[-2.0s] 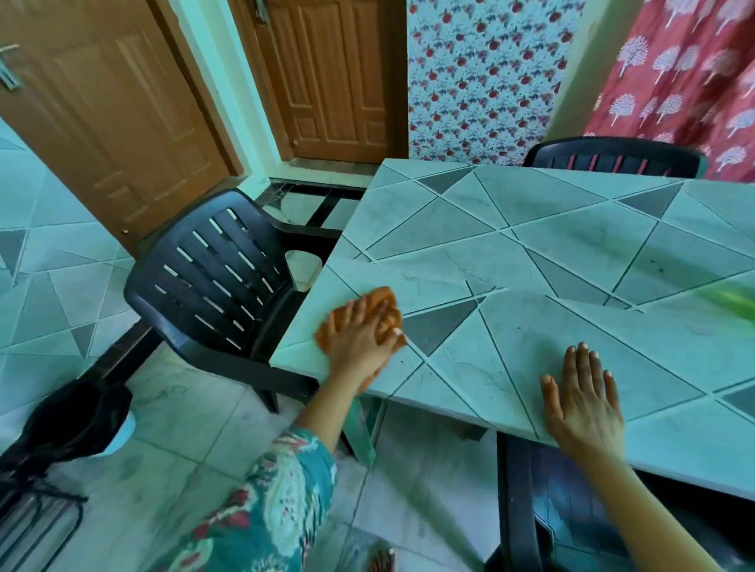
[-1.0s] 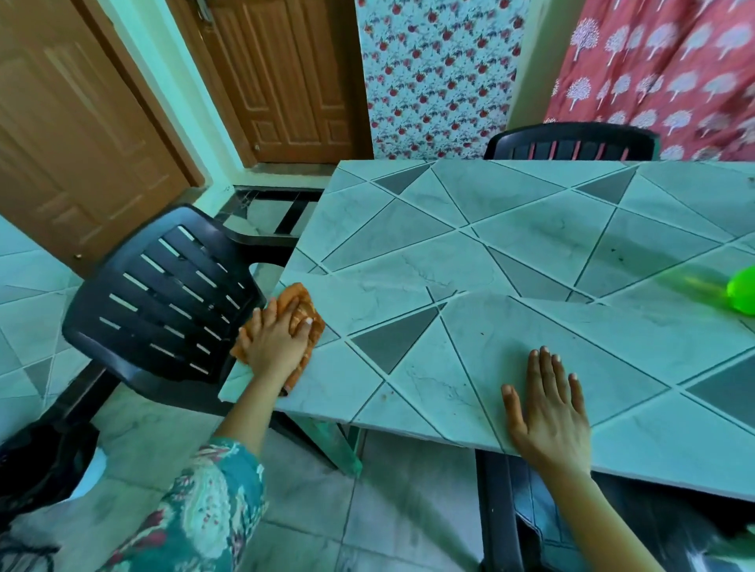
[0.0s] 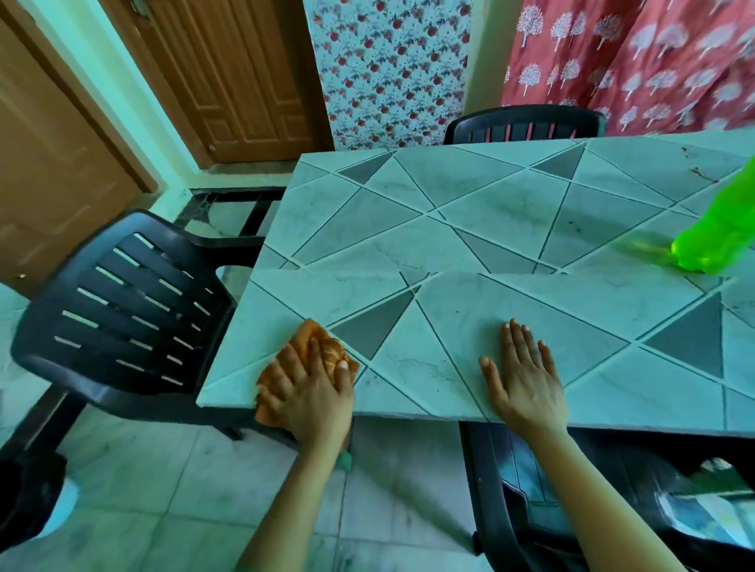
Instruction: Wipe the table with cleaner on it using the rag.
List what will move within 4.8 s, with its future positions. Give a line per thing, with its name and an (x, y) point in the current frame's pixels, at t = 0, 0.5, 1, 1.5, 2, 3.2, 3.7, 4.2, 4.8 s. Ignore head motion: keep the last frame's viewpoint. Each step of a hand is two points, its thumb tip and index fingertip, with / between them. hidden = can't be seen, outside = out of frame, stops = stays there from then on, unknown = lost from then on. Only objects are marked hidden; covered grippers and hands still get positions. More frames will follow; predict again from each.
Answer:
orange rag: (306, 372) (348, 369) (474, 356) (459, 348) (459, 319) (520, 368) (683, 406) (646, 319) (743, 352)
left hand: (343, 364)/(316, 346) (379, 358)/(355, 341) (501, 370)/(498, 338) (502, 350)/(483, 318) (494, 318)/(482, 292) (555, 354)/(522, 335) (731, 410)/(682, 377) (681, 323)/(668, 299) outside
right hand: (486, 357)/(509, 323) (560, 355)/(569, 320) (559, 352)/(568, 320) (580, 354)/(583, 324) (654, 383)/(663, 346) outside outside outside outside

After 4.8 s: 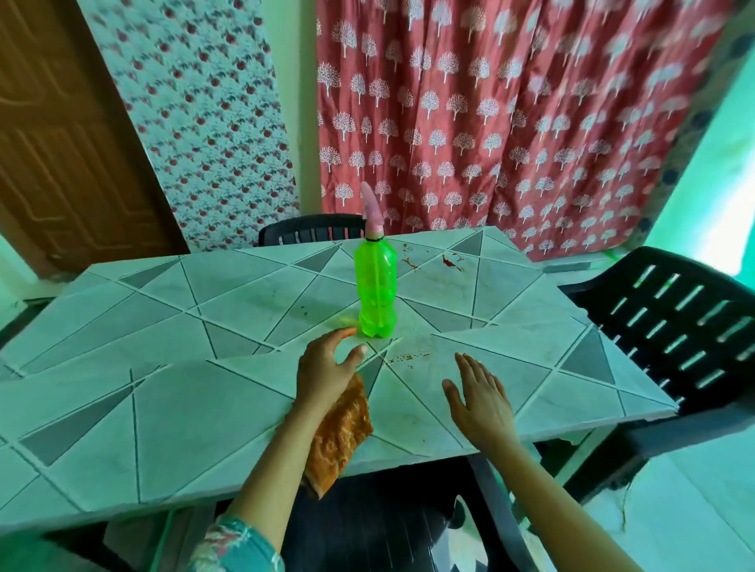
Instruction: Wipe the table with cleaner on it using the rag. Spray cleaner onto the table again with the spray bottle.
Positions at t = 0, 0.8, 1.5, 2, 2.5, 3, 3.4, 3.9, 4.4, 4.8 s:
green spray bottle with pink nozzle: (376, 275) (373, 280) (415, 348) (412, 327) (388, 316) (407, 315) (450, 299) (474, 306) (423, 329) (370, 359)
left hand: (367, 344)/(356, 333) (390, 226)/(358, 189) (424, 250)/(416, 247) (432, 242)/(420, 239) (396, 244)/(387, 236) (427, 249)/(420, 251) (481, 242)/(484, 232) (518, 267)/(522, 262) (456, 265)/(450, 257) (393, 282)/(381, 272)
right hand: (445, 376)/(459, 349) (478, 314)/(467, 298) (526, 304)/(507, 285) (518, 267)/(507, 257) (503, 291)/(499, 289) (505, 290)/(502, 286) (518, 291)/(514, 305) (527, 299)/(528, 307) (523, 296)/(516, 286) (495, 308)/(492, 293)

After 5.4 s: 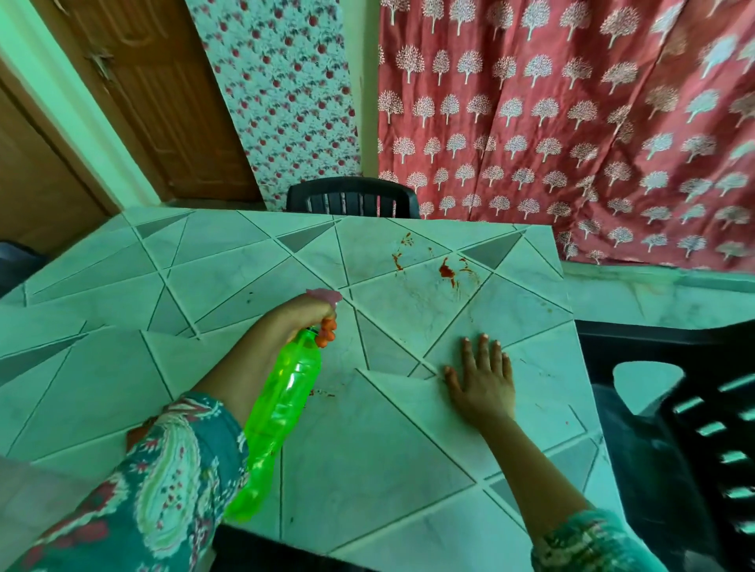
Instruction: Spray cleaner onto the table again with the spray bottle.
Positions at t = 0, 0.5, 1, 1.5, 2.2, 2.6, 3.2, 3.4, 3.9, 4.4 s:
green spray bottle with pink nozzle: (278, 407) (400, 407) (380, 484) (257, 526) outside (437, 569) outside outside outside outside
left hand: (325, 323)/(343, 299) (456, 348)/(479, 326) (439, 403)/(451, 365) (302, 414)/(307, 367) (379, 477)/(389, 436) (505, 508)/(529, 458) (396, 510)/(408, 465) (314, 508)/(329, 466) (203, 548)/(228, 500) outside/(333, 531)
right hand: (449, 362)/(470, 332) (549, 438)/(562, 391) (540, 481)/(547, 421) (479, 459)/(524, 419) (520, 483)/(558, 442) (572, 548)/(601, 480) (510, 561)/(543, 481) (456, 545)/(495, 474) (458, 536)/(502, 476) outside/(569, 535)

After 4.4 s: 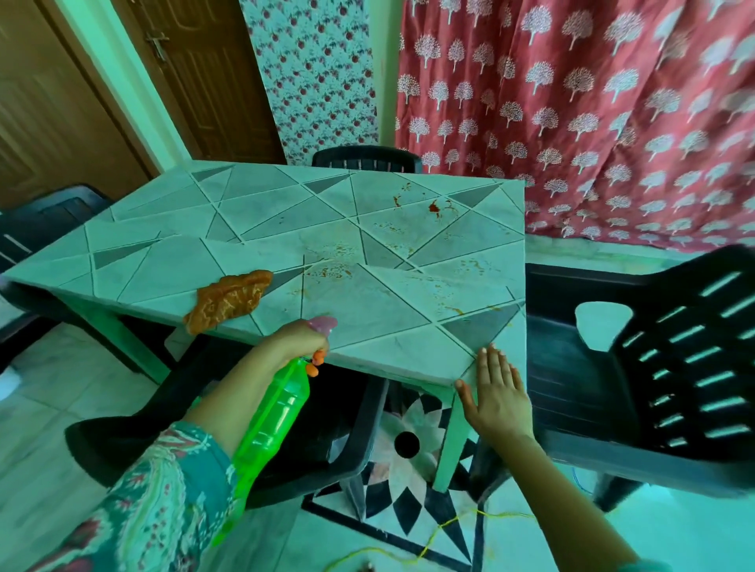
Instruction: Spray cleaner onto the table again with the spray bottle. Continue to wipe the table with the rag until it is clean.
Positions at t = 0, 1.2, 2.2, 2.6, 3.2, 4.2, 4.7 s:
orange rag: (228, 300) (228, 300) (228, 300) (228, 300) (228, 300) (232, 300) (242, 315)
green spray bottle with pink nozzle: (271, 422) (343, 447) (101, 224) (131, 199) (142, 203) stops
left hand: (320, 358)/(334, 335) (386, 357)/(390, 336) (68, 157)/(63, 146) (111, 149)/(112, 142) (133, 163)/(122, 153) (265, 297)/(257, 282) (265, 287)/(245, 279)
right hand: (464, 380)/(486, 345) (479, 388)/(492, 348) (188, 252)/(222, 234) (212, 275)/(234, 274) (215, 275)/(236, 277) (350, 298)/(363, 284) (384, 274)/(399, 259)

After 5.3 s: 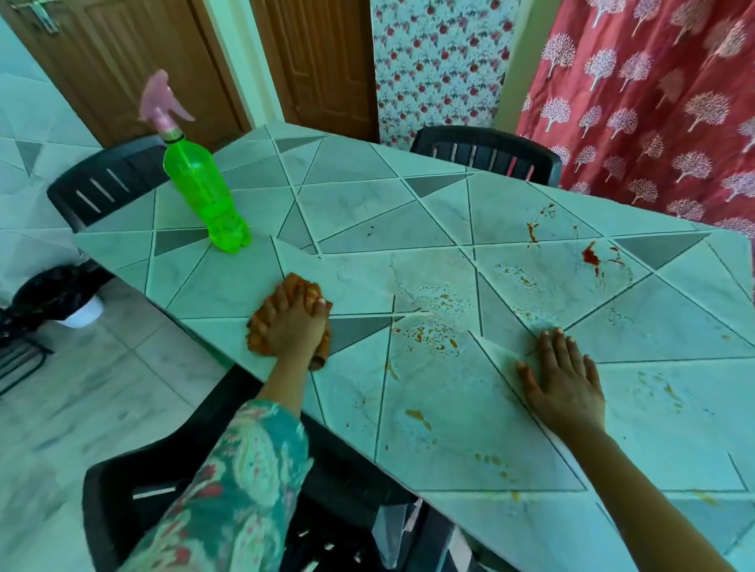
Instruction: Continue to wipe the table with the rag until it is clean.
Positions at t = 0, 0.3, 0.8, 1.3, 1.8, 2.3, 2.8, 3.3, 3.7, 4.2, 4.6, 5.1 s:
orange rag: (289, 321) (355, 346) (370, 285) (353, 276) (350, 292) (378, 292) (439, 277) (441, 247) (402, 250) (449, 250) (481, 214) (450, 204)
left hand: (321, 303)/(307, 290) (388, 331)/(377, 309) (404, 270)/(389, 255) (389, 258)/(370, 243) (391, 270)/(367, 257) (423, 273)/(399, 255) (480, 267)/(466, 245) (481, 236)/(467, 220) (436, 233)/(423, 225) (487, 237)/(475, 224) (520, 208)/(507, 188) (490, 191)/(474, 176)
right hand: (522, 358)/(549, 327) (527, 324)/(551, 298) (524, 324)/(546, 298) (525, 323)/(545, 298) (546, 306)/(549, 277) (540, 287)/(547, 260) (538, 288)/(550, 257) (539, 287)/(552, 257) (537, 264)/(549, 239) (531, 261)/(548, 240) (529, 264)/(546, 242) (620, 246)/(647, 232)

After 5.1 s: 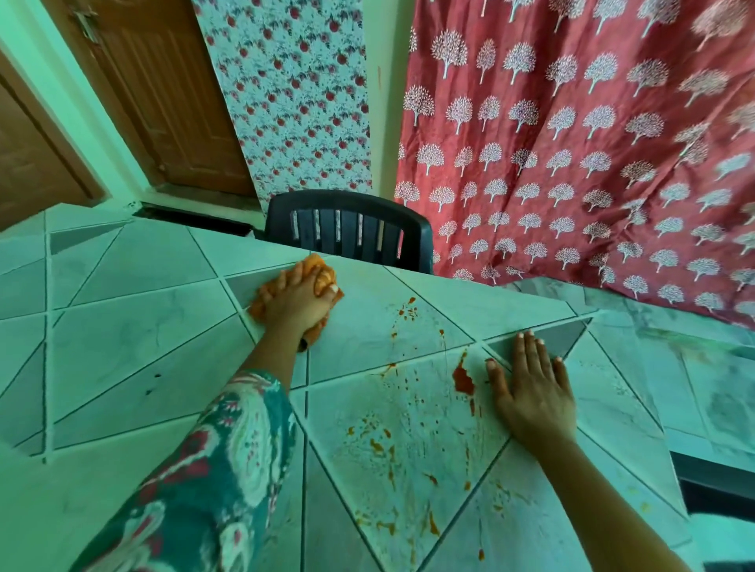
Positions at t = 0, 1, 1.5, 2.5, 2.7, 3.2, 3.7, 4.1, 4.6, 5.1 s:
orange rag: (296, 298) (402, 314) (389, 310) (288, 317) (306, 365) (358, 323) (378, 316) (507, 317) (401, 329) (398, 312)
left hand: (336, 284)/(316, 262) (431, 320)/(431, 288) (431, 311)/(420, 283) (320, 308)/(310, 288) (345, 356)/(326, 328) (401, 313)/(380, 291) (414, 306)/(390, 283) (552, 319)/(531, 290) (437, 320)/(412, 289) (427, 303)/(407, 280)
right hand: (494, 361)/(525, 327) (497, 360)/(523, 324) (496, 358)/(522, 326) (526, 404)/(547, 364) (528, 403)/(550, 363) (553, 410)/(564, 368) (610, 405)/(624, 370) (604, 404)/(624, 368) (605, 405)/(625, 368) (599, 403)/(626, 371)

